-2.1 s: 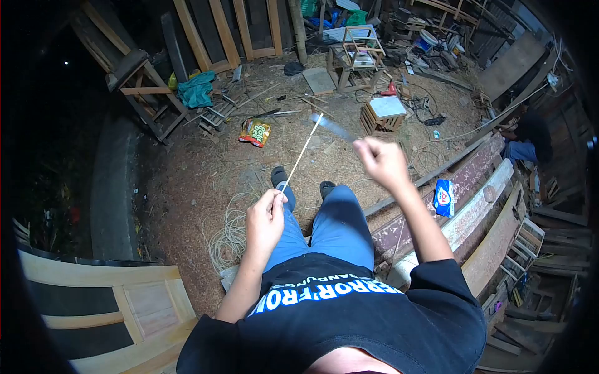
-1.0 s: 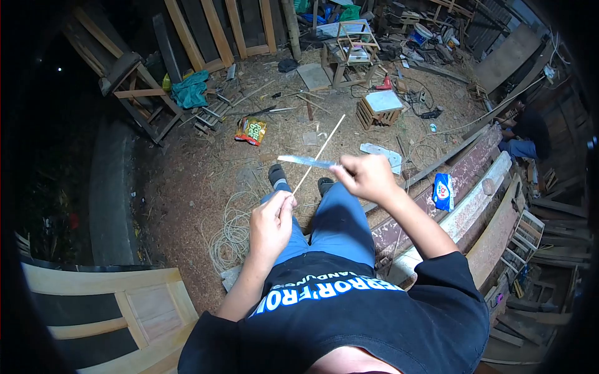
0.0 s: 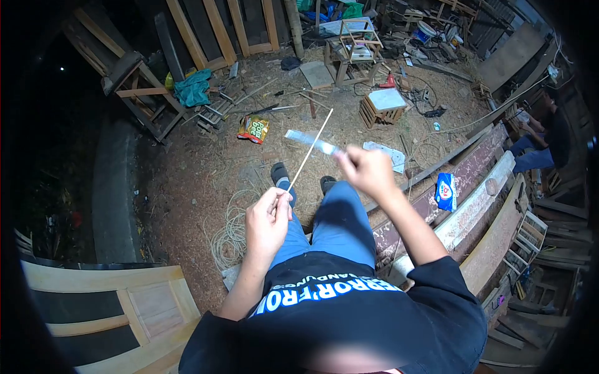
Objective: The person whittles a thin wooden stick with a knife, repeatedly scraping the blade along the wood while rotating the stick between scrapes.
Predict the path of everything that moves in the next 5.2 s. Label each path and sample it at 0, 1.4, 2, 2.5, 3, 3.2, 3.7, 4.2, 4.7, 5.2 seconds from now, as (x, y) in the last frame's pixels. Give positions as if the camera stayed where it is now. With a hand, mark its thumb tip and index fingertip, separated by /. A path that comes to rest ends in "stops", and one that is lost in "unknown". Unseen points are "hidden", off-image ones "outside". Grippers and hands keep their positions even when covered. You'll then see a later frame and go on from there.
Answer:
thin wooden stick: (310, 151) (313, 151) (310, 139) (314, 145) (315, 159) (316, 156) (324, 162) (315, 153) (313, 157) (311, 152)
knife with dark handle: (324, 147) (312, 165) (304, 177) (318, 153) (343, 136) (346, 130) (345, 120) (324, 140) (333, 142) (320, 166)
left hand: (286, 198)/(289, 202) (289, 194)/(291, 197) (283, 184)/(284, 188) (290, 187)/(289, 191) (286, 199)/(287, 203) (283, 199)/(284, 203) (295, 203)/(295, 206) (301, 183)/(307, 188) (299, 188)/(304, 194) (295, 187)/(299, 190)
right hand: (332, 155)/(350, 166) (325, 173)/(344, 181) (315, 185)/(339, 188) (327, 162)/(348, 169) (349, 141)/(365, 153) (355, 136)/(361, 145) (335, 130)/(337, 142) (326, 151)/(338, 160) (345, 150)/(363, 161) (327, 175)/(351, 177)

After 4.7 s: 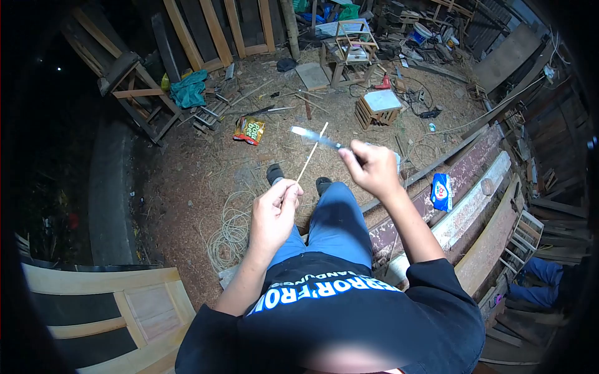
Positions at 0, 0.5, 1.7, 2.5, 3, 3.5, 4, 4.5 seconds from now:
thin wooden stick: (310, 158) (307, 153) (303, 164) (305, 163) (303, 171) (300, 174) stops
knife with dark handle: (329, 143) (316, 167) (323, 153) (313, 172) (346, 138) (325, 160) (316, 172) (333, 153)
left hand: (295, 189)/(300, 194) (292, 187)/(296, 191) (287, 196)/(290, 199) (287, 192)/(288, 192) (283, 201)/(284, 200) (283, 198)/(282, 199) (284, 199)/(281, 201) (281, 201)/(278, 203)
right hand: (341, 151)/(359, 161) (324, 176)/(347, 178) (333, 160)/(352, 169) (322, 180)/(345, 186) (349, 148)/(364, 161) (333, 169)/(348, 177) (326, 180)/(343, 186) (337, 161)/(354, 173)

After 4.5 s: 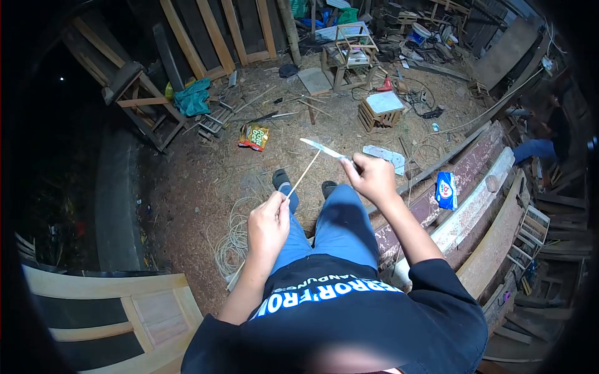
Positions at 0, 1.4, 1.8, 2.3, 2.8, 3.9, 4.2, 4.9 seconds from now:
thin wooden stick: (301, 178) (305, 156) (310, 152) (305, 154) (317, 155) (270, 160) (302, 183) (333, 128)
knife with dark handle: (335, 154) (333, 131) (332, 135) (329, 135) (360, 122) (340, 151) (358, 151) (317, 166)
left hand: (285, 203)/(283, 204) (281, 202)/(285, 202) (282, 198)/(286, 199) (279, 200)/(285, 202) (283, 202)/(288, 204) (256, 173)/(226, 159) (261, 192)/(265, 184) (301, 185)/(306, 190)
right hand: (339, 162)/(356, 174) (347, 147)/(338, 157) (342, 155)/(340, 162) (344, 152)/(340, 160) (369, 138)/(362, 151) (332, 181)/(343, 179) (356, 178)/(368, 174) (331, 172)/(336, 172)

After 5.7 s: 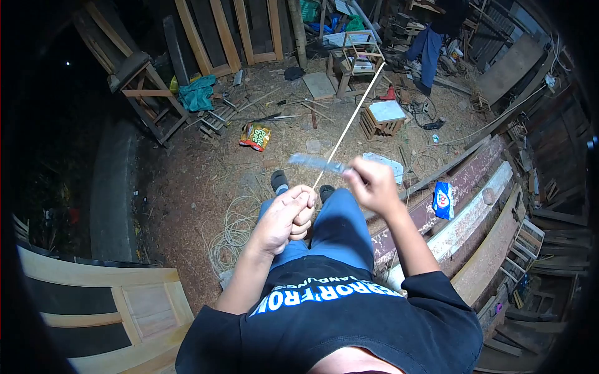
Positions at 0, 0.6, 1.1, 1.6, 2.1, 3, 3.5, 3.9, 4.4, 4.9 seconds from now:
thin wooden stick: (346, 128) (343, 130) (353, 166) (341, 142) (334, 138) (326, 170) (322, 180) (326, 158) (324, 161) (321, 169)
knife with dark handle: (331, 166) (343, 158) (369, 134) (347, 144) (332, 172) (376, 117) (340, 136) (340, 159) (341, 155) (367, 142)
left hand: (306, 191)/(311, 203) (303, 195)/(306, 207) (305, 216)/(306, 226) (313, 192)/(318, 203) (307, 190)/(312, 204) (291, 215)/(293, 227) (304, 200)/(308, 212) (307, 189)/(312, 203) (307, 196)/(308, 210) (298, 199)/(300, 212)
right hand: (342, 175)/(351, 177) (352, 167)/(359, 173) (367, 148)/(359, 151) (352, 155)/(353, 156) (344, 178)/(351, 178) (381, 133)/(374, 144) (338, 152)/(337, 154) (346, 169)/(354, 174) (350, 165)/(358, 171) (374, 150)/(377, 155)

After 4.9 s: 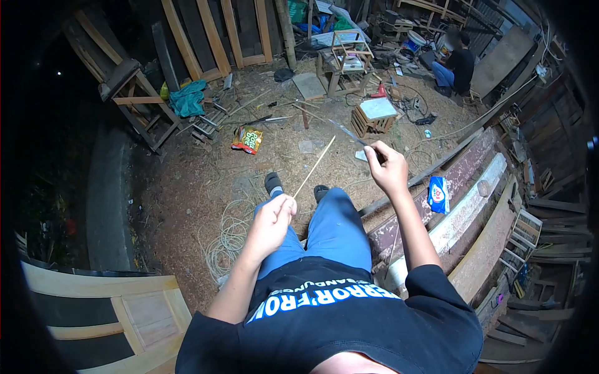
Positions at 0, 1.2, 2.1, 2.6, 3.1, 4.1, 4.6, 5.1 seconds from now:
thin wooden stick: (313, 169) (307, 168) (310, 172) (316, 186) (308, 187) (298, 199) (296, 210) (295, 186)
knife with dark handle: (358, 139) (343, 162) (312, 184) (339, 135) (353, 138) (320, 190) (317, 199) (317, 186)
left hand: (291, 201)/(294, 213) (291, 201)/(294, 213) (290, 204)/(292, 217) (295, 213)/(296, 225) (298, 199)/(301, 204) (310, 199)/(312, 197) (309, 205)/(313, 205) (289, 192)/(297, 197)
right hand: (366, 148)/(369, 152) (344, 163)/(349, 168) (329, 184)/(333, 184) (342, 149)/(337, 161) (345, 151)/(351, 160) (327, 197)/(346, 192) (323, 205)/(339, 196) (325, 192)/(334, 195)

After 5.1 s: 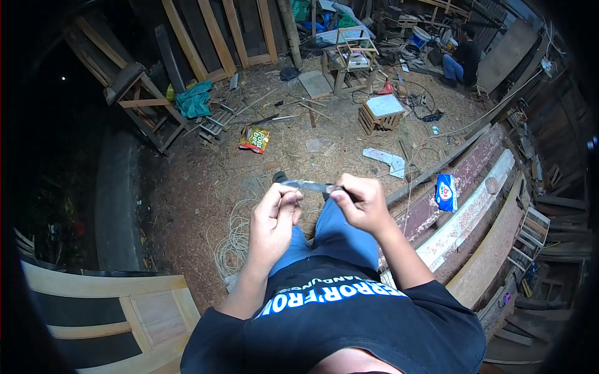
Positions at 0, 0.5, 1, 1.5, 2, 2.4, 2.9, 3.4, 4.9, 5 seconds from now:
thin wooden stick: (298, 187) (284, 209) (282, 207) (281, 204) (285, 200) (280, 200) (275, 200) (273, 201) (289, 182) (306, 151)
knife with dark handle: (320, 187) (303, 201) (320, 182) (301, 199) (308, 199) (326, 171) (294, 194) (293, 195) (322, 155) (332, 142)
left hand: (292, 193)/(299, 198) (298, 207)/(304, 207) (295, 200)/(300, 205) (298, 206)/(304, 201) (294, 208)/(300, 212) (281, 197)/(286, 203) (285, 204)/(290, 199) (283, 202)/(289, 199) (271, 192)/(269, 187) (270, 189)/(269, 188)
right hand: (328, 193)/(338, 195) (314, 206)/(334, 205) (330, 187)/(340, 192) (314, 203)/(330, 201) (316, 200)/(333, 199) (330, 178)/(335, 183) (307, 197)/(319, 198) (306, 197)/(318, 198) (323, 176)/(333, 166) (327, 163)/(341, 154)

